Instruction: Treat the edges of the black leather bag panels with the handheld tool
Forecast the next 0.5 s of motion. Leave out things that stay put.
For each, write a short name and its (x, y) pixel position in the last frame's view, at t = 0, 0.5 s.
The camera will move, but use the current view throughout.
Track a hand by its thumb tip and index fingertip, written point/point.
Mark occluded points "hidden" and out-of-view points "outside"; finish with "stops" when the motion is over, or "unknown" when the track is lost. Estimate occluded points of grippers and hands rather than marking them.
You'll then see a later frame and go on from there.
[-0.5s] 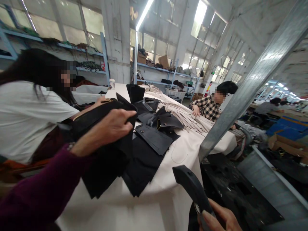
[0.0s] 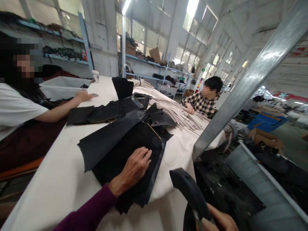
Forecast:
left hand: (150, 163)/(153, 156) (150, 167)/(148, 151)

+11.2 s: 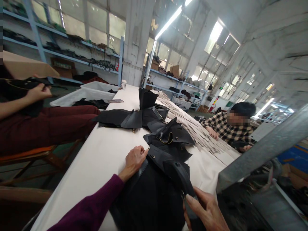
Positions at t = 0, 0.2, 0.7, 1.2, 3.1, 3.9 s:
black curved handheld tool: (185, 185) (182, 184) (176, 188) (182, 175) hidden (165, 177)
black leather bag panel with gold zipper: (152, 192) (151, 192) (151, 194) (150, 195) (152, 196) (156, 198)
left hand: (147, 150)/(144, 155) (147, 153)/(145, 156) (146, 155)/(145, 158) (148, 159)/(147, 162) (147, 153)/(141, 159) (148, 155)/(142, 160)
right hand: (186, 192)/(182, 202) (185, 193)/(181, 193) (178, 196)/(175, 195) (181, 182)/(180, 192) unknown

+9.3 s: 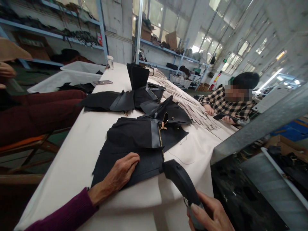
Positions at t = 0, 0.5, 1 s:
black leather bag panel with gold zipper: (132, 154) (133, 154) (129, 162)
left hand: (137, 161)/(141, 160) (141, 159)/(144, 160) (138, 181)/(149, 170)

